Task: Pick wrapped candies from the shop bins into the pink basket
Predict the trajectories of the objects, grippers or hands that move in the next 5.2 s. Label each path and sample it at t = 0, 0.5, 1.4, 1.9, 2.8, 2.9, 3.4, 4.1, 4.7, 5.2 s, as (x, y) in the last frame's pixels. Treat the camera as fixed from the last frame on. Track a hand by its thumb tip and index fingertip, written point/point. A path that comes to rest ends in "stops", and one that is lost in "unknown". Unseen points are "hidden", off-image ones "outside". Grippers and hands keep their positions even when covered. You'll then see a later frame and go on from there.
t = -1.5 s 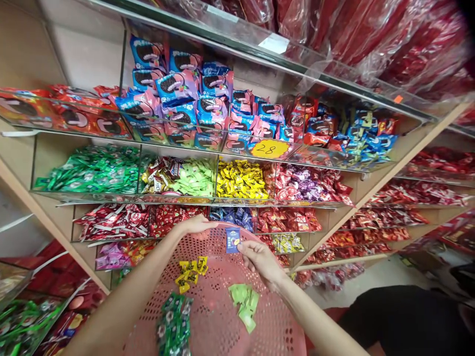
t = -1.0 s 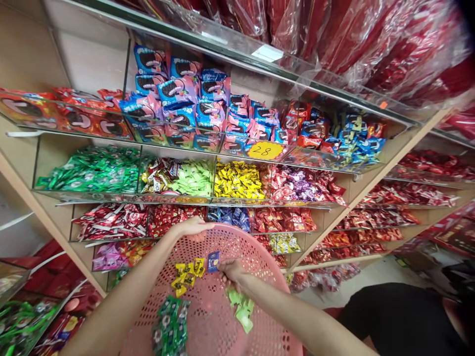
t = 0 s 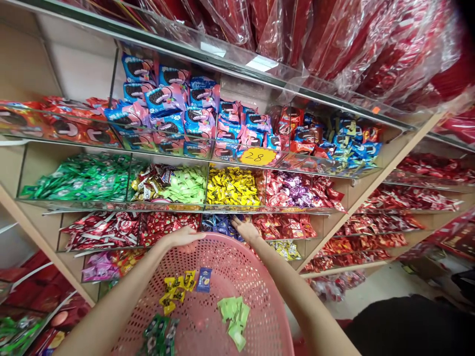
pink perforated plastic basket: (206, 307) (203, 305) (203, 312) (197, 313) (200, 311) (199, 312) (194, 310) stops
blue wrapped candy: hidden hidden (222, 269) (211, 278) (214, 284) (212, 283) (207, 282) (210, 280) stops
blue wrapped candy: hidden hidden hidden hidden hidden hidden hidden hidden (238, 242) (220, 273)
bunch of light green wrapped candies: (235, 318) (234, 314) (236, 317) (231, 316) (233, 320) (231, 319) (226, 315) (228, 314) stops
left hand: (207, 235)/(196, 246) (208, 233)/(197, 244) (210, 232)/(200, 244) (201, 236)/(192, 246) (200, 238)/(190, 248) (198, 238)/(188, 250) (194, 238)/(185, 250) (198, 236)/(188, 247) stops
right hand: (240, 226)/(231, 221) (244, 226)/(240, 223) (218, 265)/(222, 265) (207, 276)/(210, 276) (240, 227)/(239, 226) (237, 225)/(237, 224) (236, 223)/(234, 224) (243, 215)/(241, 218) (247, 237)/(247, 240) (223, 261)/(226, 260)

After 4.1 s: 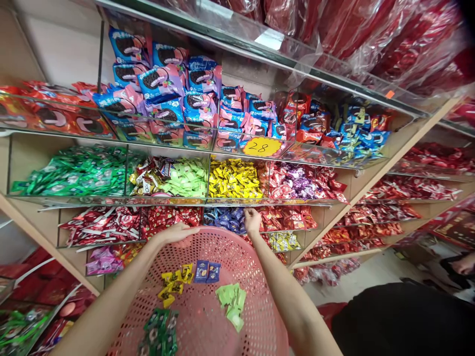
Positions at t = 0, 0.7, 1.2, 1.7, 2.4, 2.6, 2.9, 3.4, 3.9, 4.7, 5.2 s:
pink perforated plastic basket: (200, 299) (202, 301) (200, 302) (201, 304) (200, 298) (199, 299) (199, 302) (191, 302) stops
blue wrapped candy: (201, 271) (205, 268) (202, 269) (203, 269) (201, 268) (199, 269) (200, 269) (191, 271) (191, 272) (195, 272) (196, 273)
blue wrapped candy: (214, 272) (217, 269) (213, 270) (215, 270) (213, 268) (212, 269) (212, 269) (203, 270) (204, 271) (207, 271) (209, 272)
blue wrapped candy: hidden (241, 234) (223, 265) (226, 268) (225, 267) (224, 268) (225, 268) (216, 267) (215, 269) (219, 269) (220, 270)
left hand: (200, 230)/(190, 240) (204, 226)/(194, 239) (202, 227)/(192, 238) (202, 227)/(193, 239) (197, 226)/(187, 237) (197, 227)/(186, 238) (198, 227)/(188, 239) (186, 228)/(182, 240) (188, 232)/(178, 244) (193, 232)/(184, 244) (193, 232)/(183, 242)
right hand: (245, 208)/(243, 211) (251, 230)/(250, 232) (227, 254)/(230, 252) (231, 266)/(226, 263) (227, 323)/(214, 306) (225, 310)/(220, 306) (226, 311)/(224, 305) (231, 284)/(227, 278) (241, 279)/(237, 282) (247, 278)/(243, 282) (272, 215)/(272, 217)

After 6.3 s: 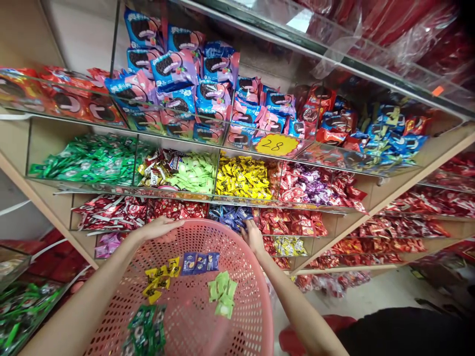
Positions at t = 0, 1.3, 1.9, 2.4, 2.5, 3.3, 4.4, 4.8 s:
pink perforated plastic basket: (183, 294) (192, 287) (194, 284) (194, 287) (194, 288) (193, 288) (188, 283) (183, 283)
blue wrapped candy: (189, 264) (195, 263) (198, 260) (197, 259) (197, 258) (197, 261) (191, 260) (187, 259)
blue wrapped candy: hidden (228, 238) (220, 245) (213, 250) (211, 251) (205, 256) (201, 256) (197, 255)
left hand: (184, 225)/(174, 234) (193, 221)/(189, 233) (197, 220)/(184, 230) (195, 219)/(185, 231) (196, 220)/(185, 231) (197, 221)/(187, 232) (187, 221)/(176, 230) (182, 221)/(170, 230)
right hand: (243, 227)/(242, 222) (238, 241)/(241, 242) (225, 246)/(223, 244) (210, 252)/(217, 251) (205, 255)/(216, 252) (200, 242)/(203, 243) (242, 219)/(241, 204) (244, 218)/(245, 210)

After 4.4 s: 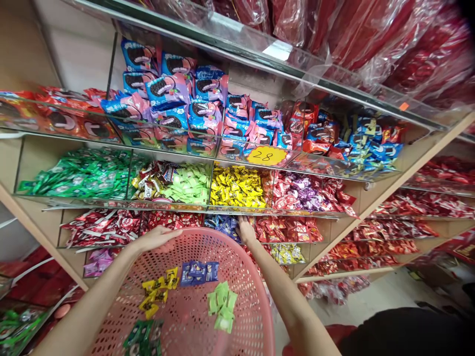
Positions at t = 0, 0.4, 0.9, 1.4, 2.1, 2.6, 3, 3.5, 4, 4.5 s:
pink perforated plastic basket: (183, 300) (179, 300) (185, 301) (182, 309) (187, 310) (185, 317) (187, 319) (186, 321) (186, 319) (184, 315)
blue wrapped candy: (212, 271) (208, 270) (214, 271) (211, 274) (216, 271) (215, 274) (218, 277) (216, 278) (212, 281) (213, 281)
blue wrapped candy: hidden hidden (244, 246) (231, 264) (203, 295) (188, 300) (192, 303) (190, 305) stops
bunch of light green wrapped candies: (223, 305) (219, 302) (224, 305) (221, 310) (225, 321) (224, 323) (229, 321) (226, 319) (226, 325) (225, 318)
left hand: (183, 234)/(171, 243) (178, 234)/(165, 243) (185, 233)/(177, 244) (183, 235)/(173, 246) (188, 232)/(180, 244) (187, 232)/(177, 245) (193, 235)/(180, 247) (190, 236)/(180, 248) (194, 237)/(182, 250) (186, 238)/(180, 249)
right hand: (239, 228)/(237, 212) (241, 227)/(241, 219) (249, 249)/(244, 245) (240, 258)/(225, 258) (200, 287)/(204, 293) (183, 297)/(193, 297) (187, 302)/(196, 300) (222, 274)/(223, 271) (215, 286)/(216, 281) (241, 224)/(243, 232)

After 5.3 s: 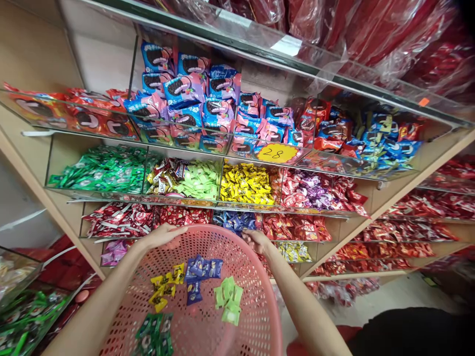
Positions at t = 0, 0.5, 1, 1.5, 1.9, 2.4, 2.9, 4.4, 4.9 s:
blue wrapped candy: hidden (256, 230) (214, 291) (210, 293) (211, 294) (210, 293) (209, 293) (206, 290) (205, 291)
bunch of light green wrapped candies: (229, 299) (232, 298) (233, 317) (236, 317) (232, 309) (231, 312) (231, 324) (231, 313) (230, 312)
right hand: (241, 229)/(246, 234) (258, 241)/(260, 248) (218, 302)/(221, 305) (218, 303)/(222, 304) (228, 289)/(225, 288) (227, 301)/(223, 292) (213, 310)/(218, 286) (220, 269)/(221, 251) (253, 226)/(249, 225)

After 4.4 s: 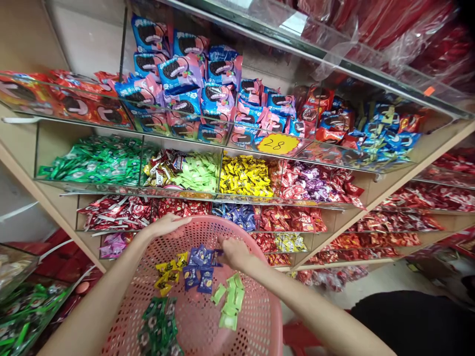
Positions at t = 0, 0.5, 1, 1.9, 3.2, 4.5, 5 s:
pink perforated plastic basket: (193, 291) (193, 289) (190, 289) (191, 284) (191, 276) (187, 282) (187, 284)
blue wrapped candy: hidden hidden hidden (227, 232) (208, 254) stops
bunch of light green wrapped candies: (231, 301) (230, 299) (227, 297) (228, 293) stops
left hand: (190, 221)/(181, 230) (190, 220)/(180, 232) (186, 220)/(176, 232) (191, 217)/(178, 227) (187, 218)/(175, 229) (182, 220)/(170, 229) (182, 220)/(170, 229)
right hand: (219, 259)/(220, 242) (251, 218)/(247, 217) (248, 216)/(245, 215) (228, 232)/(229, 233) (214, 229)/(218, 232) (245, 222)/(249, 222) (246, 223)/(250, 222)

